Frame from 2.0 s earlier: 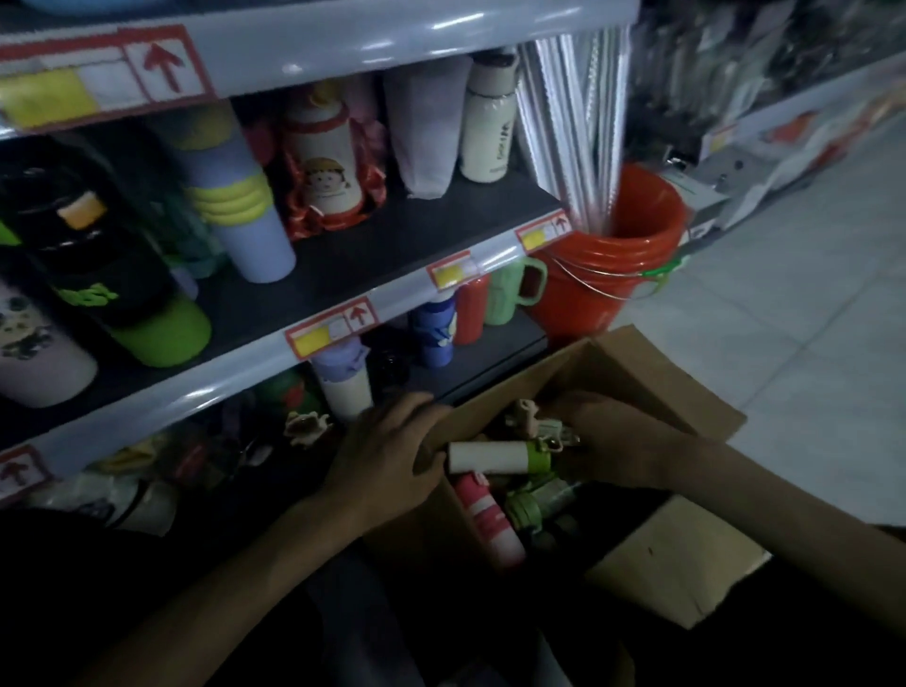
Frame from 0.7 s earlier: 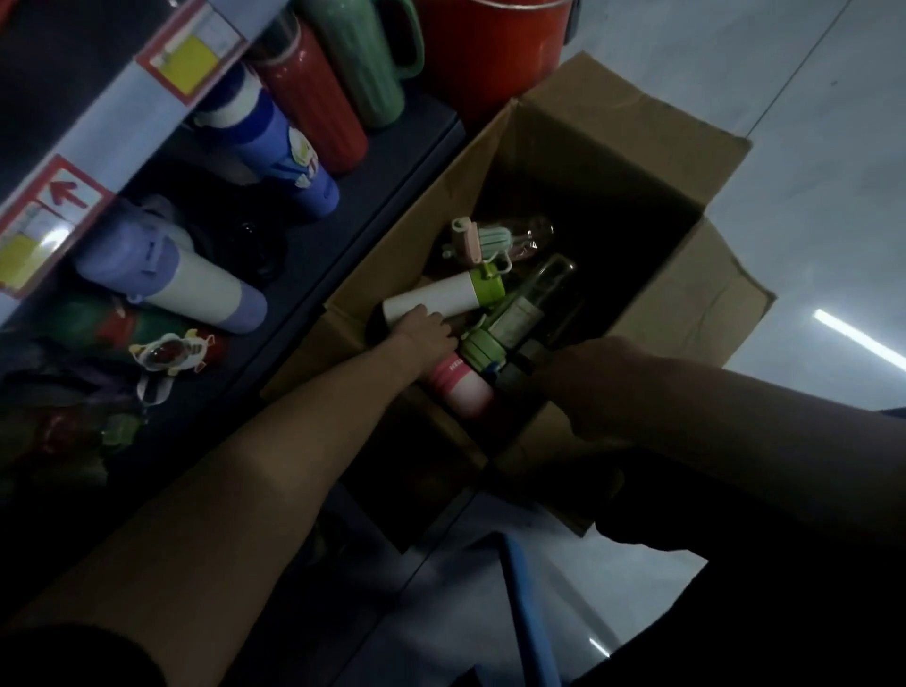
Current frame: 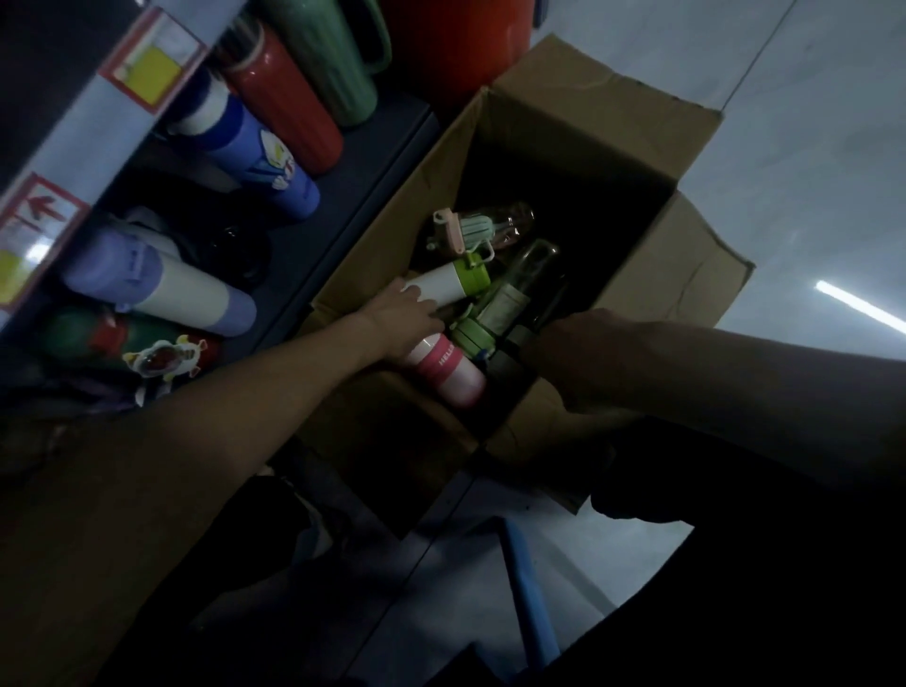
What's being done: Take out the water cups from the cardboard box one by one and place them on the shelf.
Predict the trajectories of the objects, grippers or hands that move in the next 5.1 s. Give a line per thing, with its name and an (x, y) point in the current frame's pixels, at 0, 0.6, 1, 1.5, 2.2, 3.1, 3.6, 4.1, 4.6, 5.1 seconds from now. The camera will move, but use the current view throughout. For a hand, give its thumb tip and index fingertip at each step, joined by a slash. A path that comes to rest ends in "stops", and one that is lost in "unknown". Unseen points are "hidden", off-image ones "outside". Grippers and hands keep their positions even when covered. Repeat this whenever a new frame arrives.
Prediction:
pink and white HELLO bottle: (442, 364) (375, 333) (276, 326) (240, 319) (259, 235) (22, 250) outside outside outside outside
left hand: (416, 355)/(436, 326) (367, 333)/(371, 261) (234, 316)/(217, 198) (141, 221)/(180, 159) (207, 224)/(261, 219) outside/(173, 222) outside outside outside outside

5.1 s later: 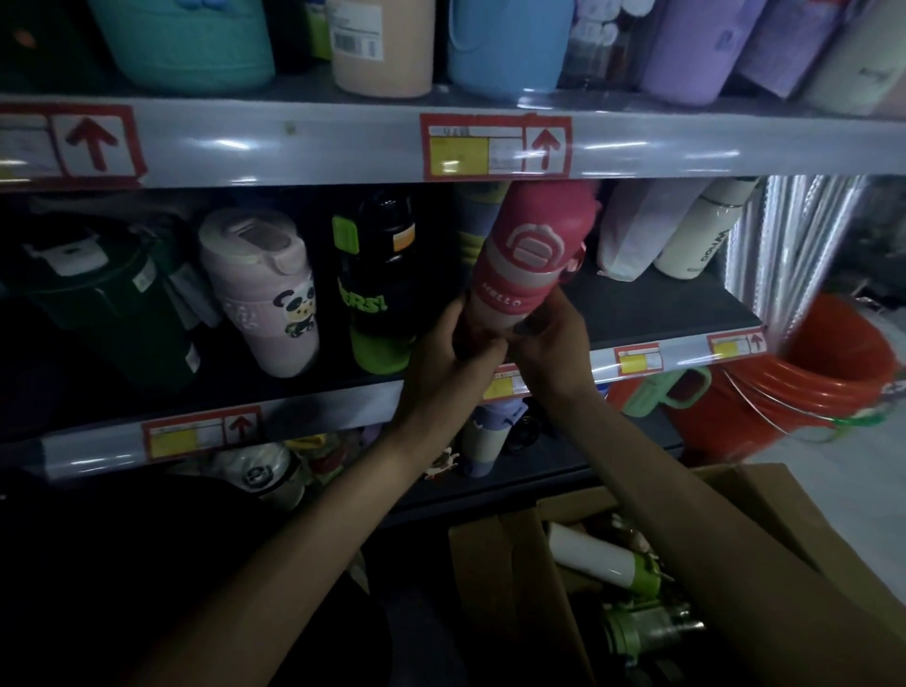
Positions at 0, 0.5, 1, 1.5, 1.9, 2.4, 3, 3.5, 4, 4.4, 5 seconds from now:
pink and white HELLO bottle: (518, 269) (495, 270) (497, 272) (488, 270) stops
left hand: (506, 340)/(498, 297) (492, 339)/(485, 299) (489, 345)/(474, 301) (510, 388)/(477, 325) (562, 468)/(540, 387) (656, 577)/(653, 498) (629, 607)/(642, 557) outside/(690, 637) (699, 602)/(707, 555) (729, 664)/(738, 629) outside/(733, 638)
right hand: (481, 330)/(510, 291) (481, 315)/(514, 286) (479, 320)/(516, 285) (533, 391)/(562, 321) (631, 494)/(664, 371) outside/(744, 557) outside outside outside outside outside

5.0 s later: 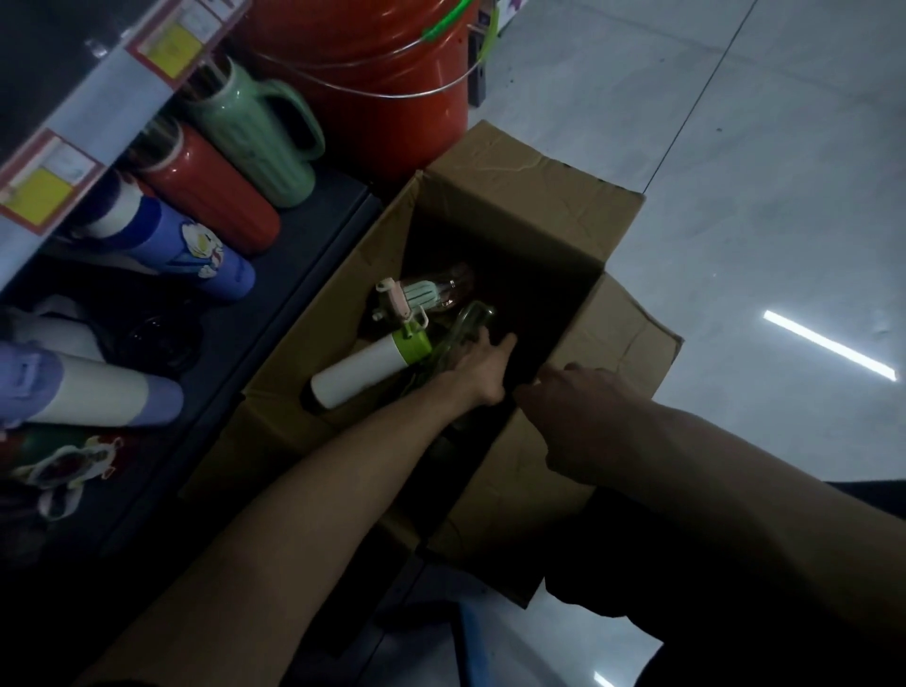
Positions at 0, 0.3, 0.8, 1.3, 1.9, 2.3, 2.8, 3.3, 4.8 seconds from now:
clear bottle with mint lid: (472, 393) (469, 391) (394, 373) (235, 298) (199, 298) (184, 294) (16, 277) outside outside
left hand: (500, 394)/(507, 336) (474, 416)/(474, 349) (393, 361)/(348, 313) (90, 284)/(149, 283) (166, 324)/(260, 345) (166, 392)/(104, 285) outside/(74, 308) outside outside
right hand: (543, 421)/(518, 386) (548, 423)/(518, 387) (523, 439)/(490, 406) (343, 479)/(338, 405) (165, 373)/(212, 266) (139, 299)/(213, 245) outside/(89, 286) outside outside

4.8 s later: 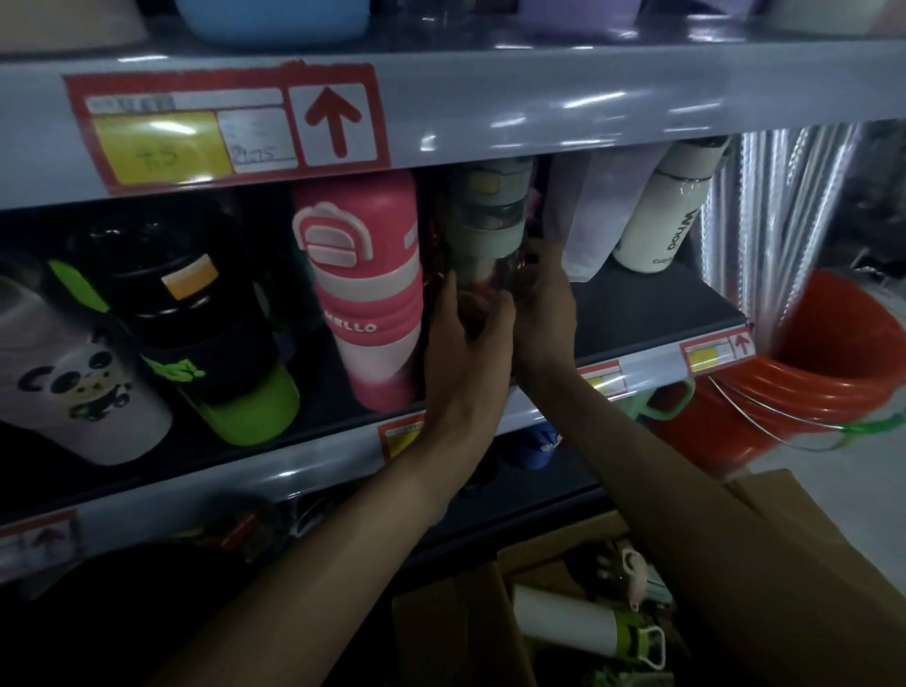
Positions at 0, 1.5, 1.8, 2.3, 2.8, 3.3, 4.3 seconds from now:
clear green bottle with green lid: (637, 677) (637, 677) (637, 677) (637, 677) (637, 677) (667, 679) (656, 681)
left hand: (503, 298)/(458, 261) (658, 686)/(648, 589) outside/(619, 645) (659, 659)/(666, 594) (717, 667)/(710, 611) outside/(701, 655) outside/(730, 685)
right hand: (482, 284)/(507, 256) outside/(794, 650) outside outside outside outside outside/(811, 604)

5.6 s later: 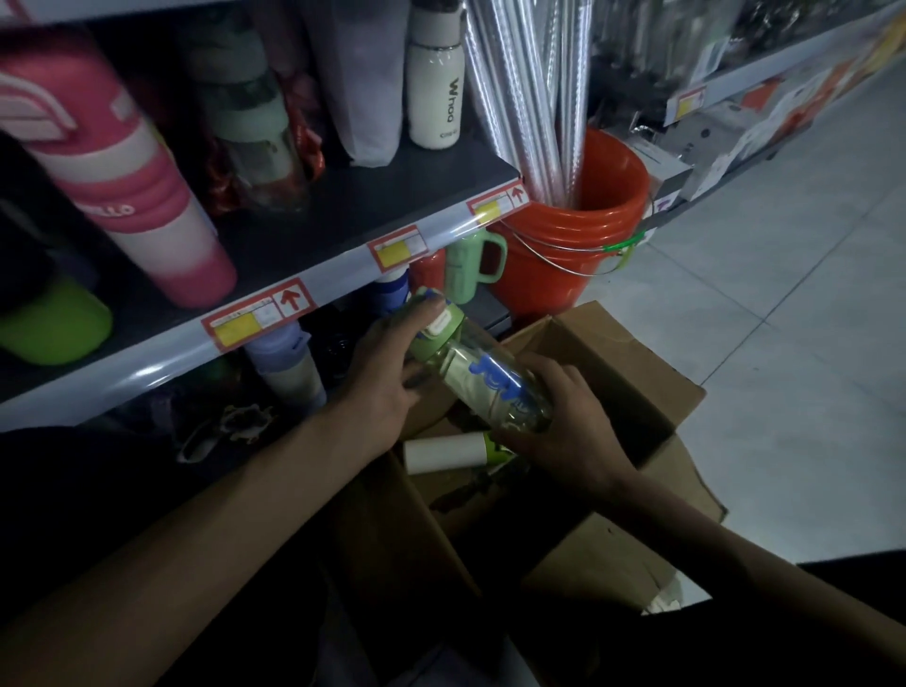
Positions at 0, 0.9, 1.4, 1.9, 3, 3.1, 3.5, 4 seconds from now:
clear green bottle with green lid: (478, 365) (358, 335) (310, 271) (306, 150) (277, 153) (280, 153) (278, 155) (274, 137)
left hand: (445, 307)/(433, 303) (265, 212)/(320, 230) (264, 206)/(238, 147) (273, 275)/(263, 221) (284, 227)/(262, 176) (283, 230)/(261, 177) (285, 230)/(262, 182) (327, 308)/(306, 241)
right hand: (495, 436)/(516, 369) (369, 414)/(395, 347) (301, 356)/(324, 299) (300, 253)/(310, 195) (291, 226)/(318, 176) (302, 229)/(327, 186) (302, 229)/(341, 209) (405, 320)/(408, 232)

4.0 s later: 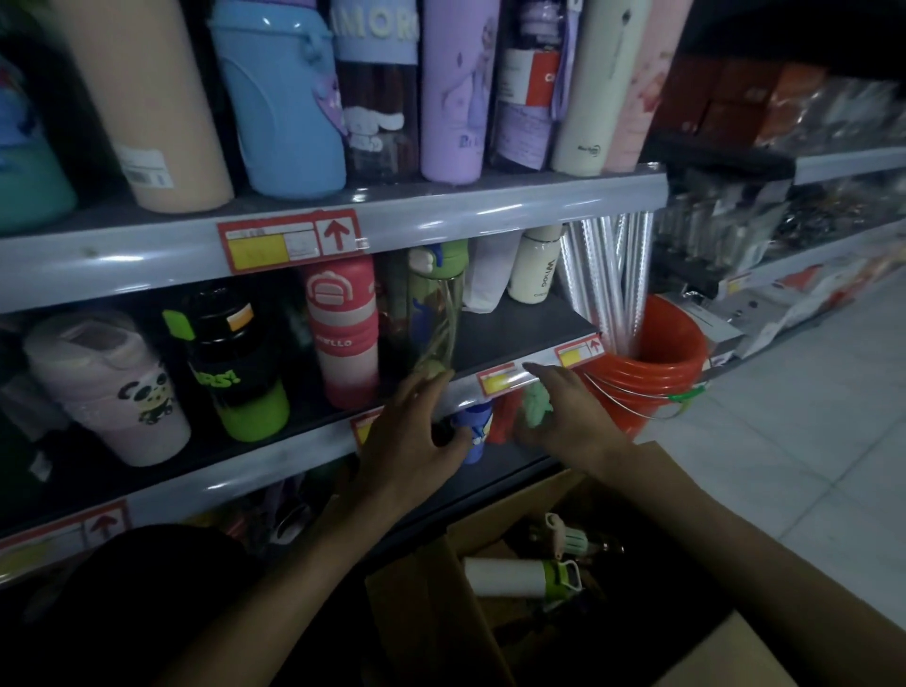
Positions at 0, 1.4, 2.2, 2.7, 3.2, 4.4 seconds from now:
small clear bottle with pale pink lid: (578, 541) (578, 541) (606, 536) (581, 528) (577, 490) (543, 435)
left hand: (467, 427)/(452, 373) (586, 568)/(588, 516) (602, 553)/(621, 509) (572, 533)/(606, 484) (572, 512)/(606, 433) (531, 366)/(565, 385)
right hand: (516, 443)/(522, 373) (677, 671)/(658, 621) (677, 625)/(656, 582) (622, 566)/(638, 510) (594, 542)/(613, 496) (608, 466)/(591, 447)

